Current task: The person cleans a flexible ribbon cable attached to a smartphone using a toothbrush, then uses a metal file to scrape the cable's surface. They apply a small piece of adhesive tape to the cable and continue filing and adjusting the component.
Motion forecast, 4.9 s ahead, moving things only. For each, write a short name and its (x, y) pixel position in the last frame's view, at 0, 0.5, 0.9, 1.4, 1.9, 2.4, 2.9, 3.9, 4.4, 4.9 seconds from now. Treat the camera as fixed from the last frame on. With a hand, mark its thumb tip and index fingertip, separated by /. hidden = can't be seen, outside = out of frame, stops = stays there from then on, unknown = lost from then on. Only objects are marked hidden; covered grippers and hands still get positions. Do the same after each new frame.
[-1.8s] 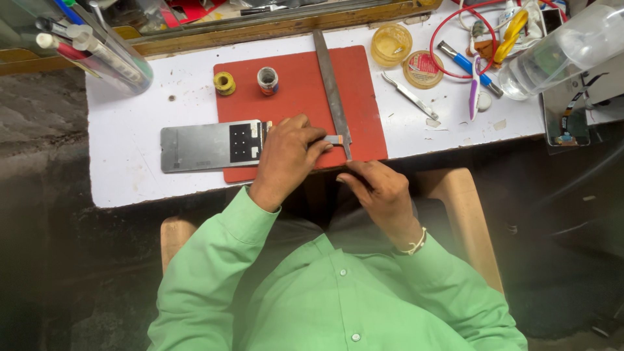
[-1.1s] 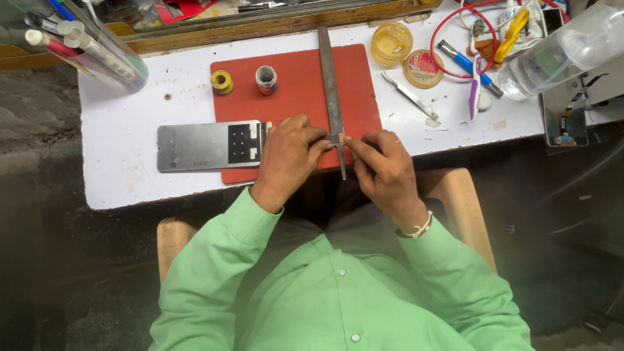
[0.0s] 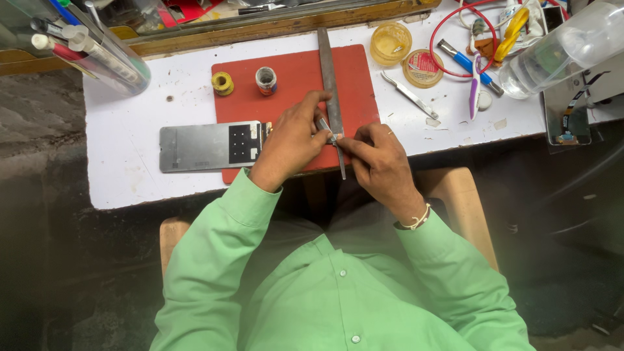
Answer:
left hand: (326, 136)/(327, 99) (330, 138)/(335, 123) (331, 139)/(337, 123) (330, 141)/(327, 130) (331, 139)/(331, 129) (304, 145)/(303, 140) (309, 213)/(293, 217) (311, 189)/(303, 184) (312, 150)/(310, 134) (311, 147)/(313, 138)
right hand: (355, 154)/(340, 139) (357, 154)/(341, 138) (360, 151)/(343, 133) (365, 144)/(353, 126) (365, 143)/(352, 128) (371, 140)/(361, 124) (410, 161)/(409, 145) (329, 152)/(329, 125) (332, 143)/(327, 129) (350, 122)/(346, 114)

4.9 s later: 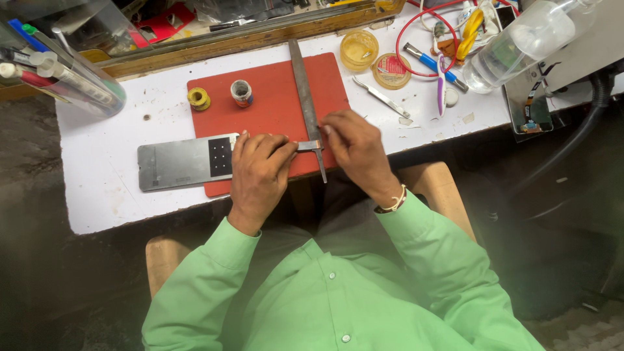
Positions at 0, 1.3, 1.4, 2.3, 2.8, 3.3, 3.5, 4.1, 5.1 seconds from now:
long flat metal file: (306, 102) (327, 95) (329, 94) (328, 95) (325, 93) (347, 86) (420, 62) (424, 45) (426, 54)
right hand: (328, 128)/(324, 120) (360, 149)/(362, 143) (366, 146)/(369, 142) (366, 118)/(373, 114) (352, 133)/(358, 122) (375, 121)/(377, 115) (432, 122)/(438, 113) (429, 72)/(442, 53) (376, 132)/(365, 118)

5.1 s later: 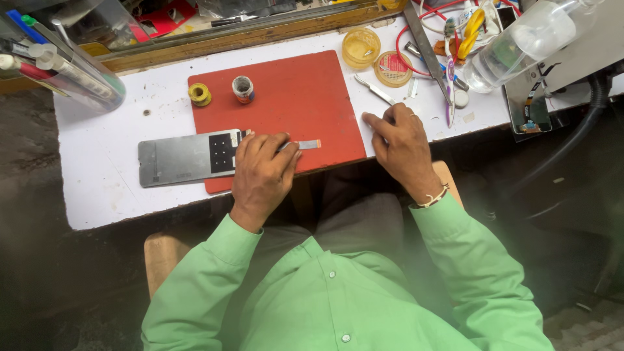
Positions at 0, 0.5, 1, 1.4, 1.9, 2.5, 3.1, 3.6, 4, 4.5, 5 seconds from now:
smartphone screen panel with ribbon cable: (191, 158) (191, 158) (192, 157) (191, 158) (192, 158) (192, 158) (192, 158) (193, 158) (194, 158) (204, 152) (211, 144)
small thin metal blade: hidden hidden hidden hidden hidden (373, 157) (357, 115) (330, 132) (338, 138) hidden hidden
left hand: (298, 154)/(296, 145) (299, 155)/(295, 144) (299, 154)/(295, 145) (300, 155)/(296, 144) (300, 155)/(296, 145) (299, 155)/(296, 144) (300, 155)/(296, 145) (302, 155)/(297, 145) (303, 156)/(299, 145) (308, 150)/(302, 133) (312, 135)/(295, 113)
right hand: (376, 131)/(366, 117) (376, 127)/(365, 113) (378, 124)/(370, 119) (393, 129)/(384, 119) (377, 139)/(372, 126) (375, 154)/(376, 148) (362, 114)/(358, 121) (331, 137)/(332, 131) (345, 144)/(340, 134) (386, 133)/(382, 125) (389, 40)/(406, 17)

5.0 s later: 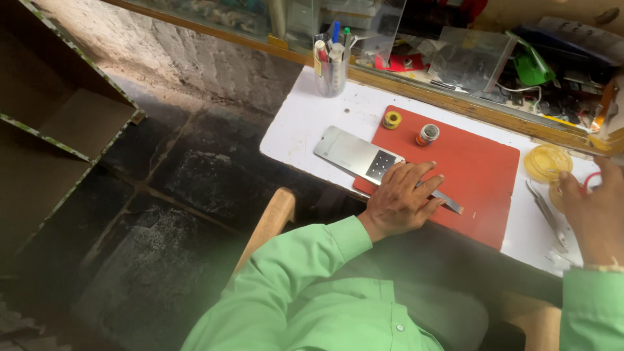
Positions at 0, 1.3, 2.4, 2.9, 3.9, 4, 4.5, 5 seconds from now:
smartphone screen panel with ribbon cable: (358, 157) (342, 157) stops
small thin metal blade: hidden (561, 206) (550, 155) (527, 177) (478, 225) (470, 224) (456, 220) (455, 221)
left hand: (441, 203)/(440, 177) (419, 205)/(417, 181) (424, 206)/(420, 182) (426, 209)/(422, 186) (425, 218)/(428, 206) stops
right hand: (563, 174)/(596, 165) (567, 205)/(572, 200) (559, 157)/(556, 147) (543, 146)/(537, 143) (484, 228)/(487, 222) (476, 226)/(478, 223) (464, 226)/(466, 221) (462, 229)/(464, 222)

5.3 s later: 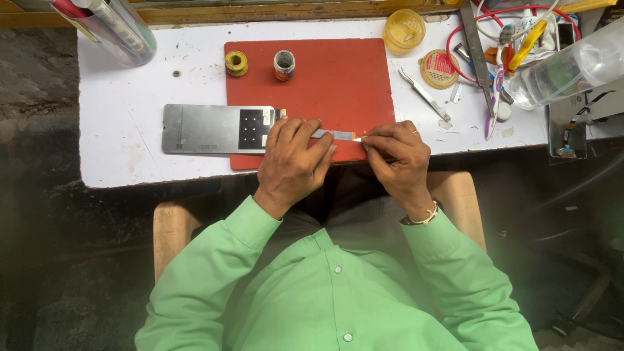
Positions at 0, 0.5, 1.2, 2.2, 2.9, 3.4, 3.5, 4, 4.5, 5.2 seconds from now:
smartphone screen panel with ribbon cable: (218, 130) (219, 129) (219, 129) (250, 104) (250, 99) (250, 99) (250, 99) (225, 124) (218, 127) (220, 127)
small thin metal blade: (358, 139) (358, 133) (357, 139) hidden (373, 100) (374, 104) (378, 100) (441, 64) (400, 24) hidden
left hand: (332, 148)/(328, 134) (332, 148)/(328, 134) (332, 147)/(328, 134) (345, 130)/(341, 123) (349, 120)/(343, 114) (349, 121)/(344, 115) (349, 121)/(343, 117) (331, 143)/(328, 133) stops
right hand: (370, 144)/(366, 138) (368, 137)/(366, 131) (371, 143)/(366, 138) (384, 110)/(382, 112) (375, 96)/(376, 98) (371, 91)/(374, 92) (375, 88)/(377, 88) (450, 74)/(454, 64) (406, 21)/(401, 13) (399, 20)/(392, 20)

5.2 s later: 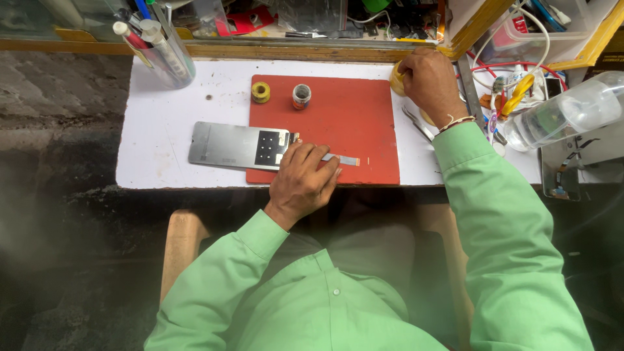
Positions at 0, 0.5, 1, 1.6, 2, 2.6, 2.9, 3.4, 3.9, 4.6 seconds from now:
small thin metal blade: hidden hidden hidden (421, 81) (404, 132) (399, 153) (401, 155) (399, 157) (396, 157) (394, 155)
right hand: (406, 68)/(400, 67) (405, 68)/(400, 63) (405, 67)/(400, 61) (432, 82)/(430, 74) (415, 132)/(413, 126) (407, 154)/(406, 150) (410, 157)/(411, 152) (406, 157)/(408, 152) (404, 159)/(406, 154) (401, 160)/(404, 152)

